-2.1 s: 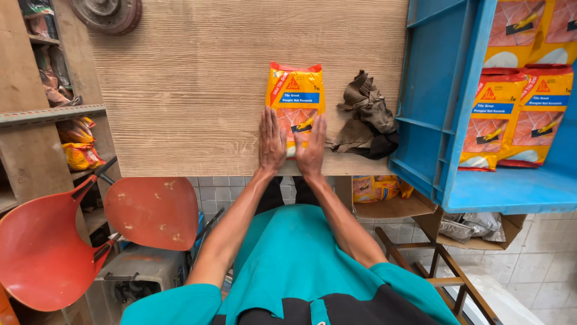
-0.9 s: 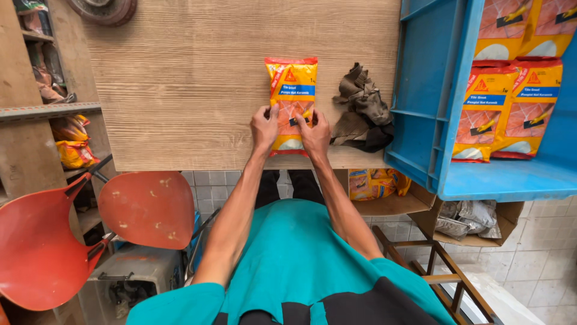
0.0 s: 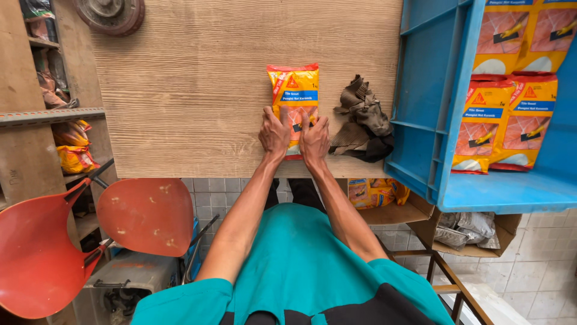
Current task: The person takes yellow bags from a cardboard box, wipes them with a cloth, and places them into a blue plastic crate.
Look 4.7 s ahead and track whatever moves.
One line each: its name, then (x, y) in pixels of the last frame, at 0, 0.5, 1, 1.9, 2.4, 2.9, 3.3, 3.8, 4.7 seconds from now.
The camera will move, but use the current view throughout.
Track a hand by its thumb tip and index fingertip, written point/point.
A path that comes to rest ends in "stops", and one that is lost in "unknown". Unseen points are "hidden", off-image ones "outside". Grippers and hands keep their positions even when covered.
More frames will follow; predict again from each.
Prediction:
left hand: (284, 107)/(274, 111) (289, 86)/(272, 90) (285, 69)/(271, 79) (289, 79)/(270, 82) (289, 103)/(271, 104) (280, 117)/(268, 116) (277, 127)/(267, 123) (293, 109)/(292, 89) (277, 114)/(263, 100)
right hand: (303, 114)/(314, 121) (300, 94)/(317, 101) (301, 76)/(316, 84) (302, 81)/(316, 88) (302, 104)/(316, 110) (304, 119)/(317, 121) (301, 130)/(316, 128) (293, 115)/(294, 99) (301, 120)/(322, 103)

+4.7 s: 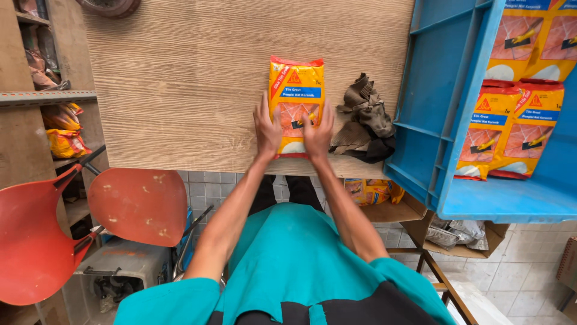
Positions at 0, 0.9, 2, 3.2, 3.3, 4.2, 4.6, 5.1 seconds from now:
yellow tile grout bag: (296, 107) (295, 104) (295, 104) (295, 108) (295, 106) (297, 109) (304, 122) (352, 176)
left hand: (278, 105)/(264, 89) (279, 99)/(273, 97) (274, 121)/(270, 117) (258, 106)/(274, 89) (273, 87)/(294, 73) (270, 102)/(299, 72) (291, 95)/(308, 89) (344, 152)/(367, 154)
right hand: (302, 113)/(325, 97) (309, 104)/(317, 101) (304, 132)/(317, 126) (300, 138)/(320, 133) (299, 130)/(317, 133) (296, 118)/(303, 116) (302, 146)/(313, 124) (343, 217)/(363, 168)

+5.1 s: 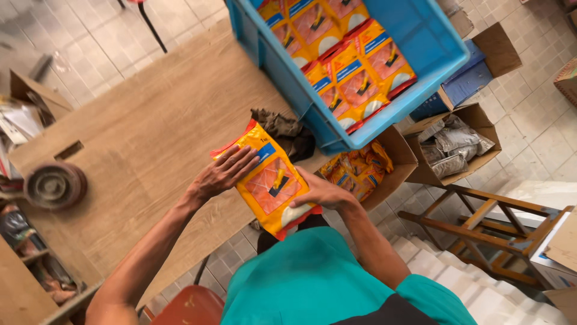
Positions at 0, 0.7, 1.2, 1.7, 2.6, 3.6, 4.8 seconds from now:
yellow tile grout bag: (268, 179) outside outside outside hidden hidden hidden
yellow tile grout bag: hidden hidden hidden hidden (353, 186) (353, 186) (393, 201)
left hand: (245, 169)/(260, 159) (360, 1)/outside outside outside (385, 135)/(404, 124) (360, 161)/(372, 155) (386, 195)/(401, 196)
right hand: (287, 209)/(279, 169) (388, 60)/(385, 34) (341, 32)/(354, 8) (334, 39)/(342, 8) (427, 162)/(437, 149) (383, 187)/(394, 177) (406, 220)/(407, 206)

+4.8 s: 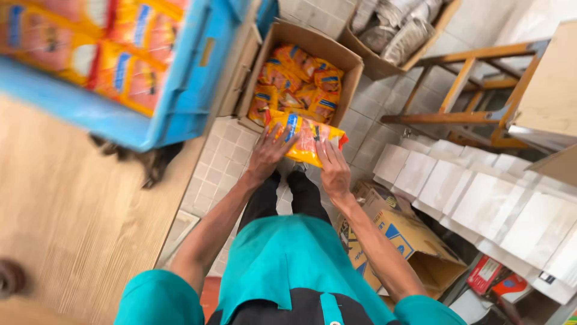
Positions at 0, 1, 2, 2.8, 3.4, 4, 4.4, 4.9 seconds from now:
yellow tile grout bag: (305, 137) (120, 172) (120, 183) (110, 187) (121, 181) (118, 181) (107, 189) (120, 185)
crumpled brown cloth: (144, 158) (144, 158) (144, 158) (110, 166) (137, 176) (106, 169) (95, 165) (93, 161)
left hand: (280, 141)/(298, 135) (97, 176)/(95, 165) (115, 177)/(92, 170) (132, 189)/(108, 186) (146, 187)/(128, 182) (142, 188)/(107, 179) (122, 183)/(107, 179) (132, 181)/(120, 180)
right hand: (324, 155)/(316, 140) (124, 204)/(108, 200) (115, 180)/(90, 170) (134, 160)/(105, 158) (146, 175)/(130, 175) (117, 171)/(86, 173) (105, 161)/(81, 167) (97, 159)/(75, 163)

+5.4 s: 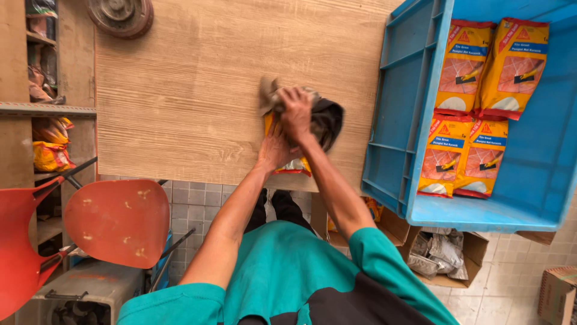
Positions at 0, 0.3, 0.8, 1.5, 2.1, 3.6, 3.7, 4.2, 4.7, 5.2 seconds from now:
crumpled brown cloth: (305, 113) (304, 111) (297, 109) (320, 144) (317, 157) (304, 154) (305, 157) (325, 149) (320, 164) (328, 158)
left hand: (305, 152)/(292, 124) (299, 151)/(293, 126) (302, 151)/(293, 133) (291, 141)/(293, 111) (284, 133)/(292, 108) (285, 119)/(310, 112) (293, 125)/(309, 112) (290, 123)/(312, 111) (294, 130)/(312, 110) (292, 132)/(309, 111)
right hand: (289, 109)/(280, 92) (283, 111)/(279, 97) (281, 113)/(270, 99) (316, 149)/(311, 133) (309, 159)/(304, 147) (280, 150)/(271, 143) (276, 158)/(266, 158) (312, 144)/(307, 134) (307, 164)/(300, 149) (317, 156)/(318, 135)

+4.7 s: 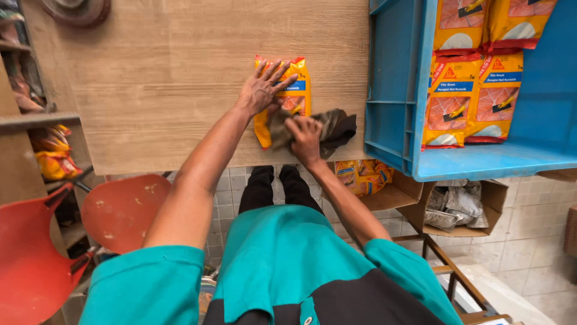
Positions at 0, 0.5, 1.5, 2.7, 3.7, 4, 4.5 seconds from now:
crumpled brown cloth: (313, 131) (320, 123) (321, 138) (324, 114) (332, 105) (320, 96) (338, 80)
left hand: (281, 99)/(296, 74) (279, 102)/(293, 75) (280, 102)/(294, 75) (293, 104)/(296, 72) (289, 97)/(293, 75) (285, 98)/(293, 79) (281, 100)/(286, 81)
right hand: (300, 133)/(289, 118) (310, 123)/(307, 100) (310, 138)/(304, 110) (298, 140)/(300, 125) (311, 125)/(313, 121) (282, 120)/(284, 119) (315, 98)/(318, 95)

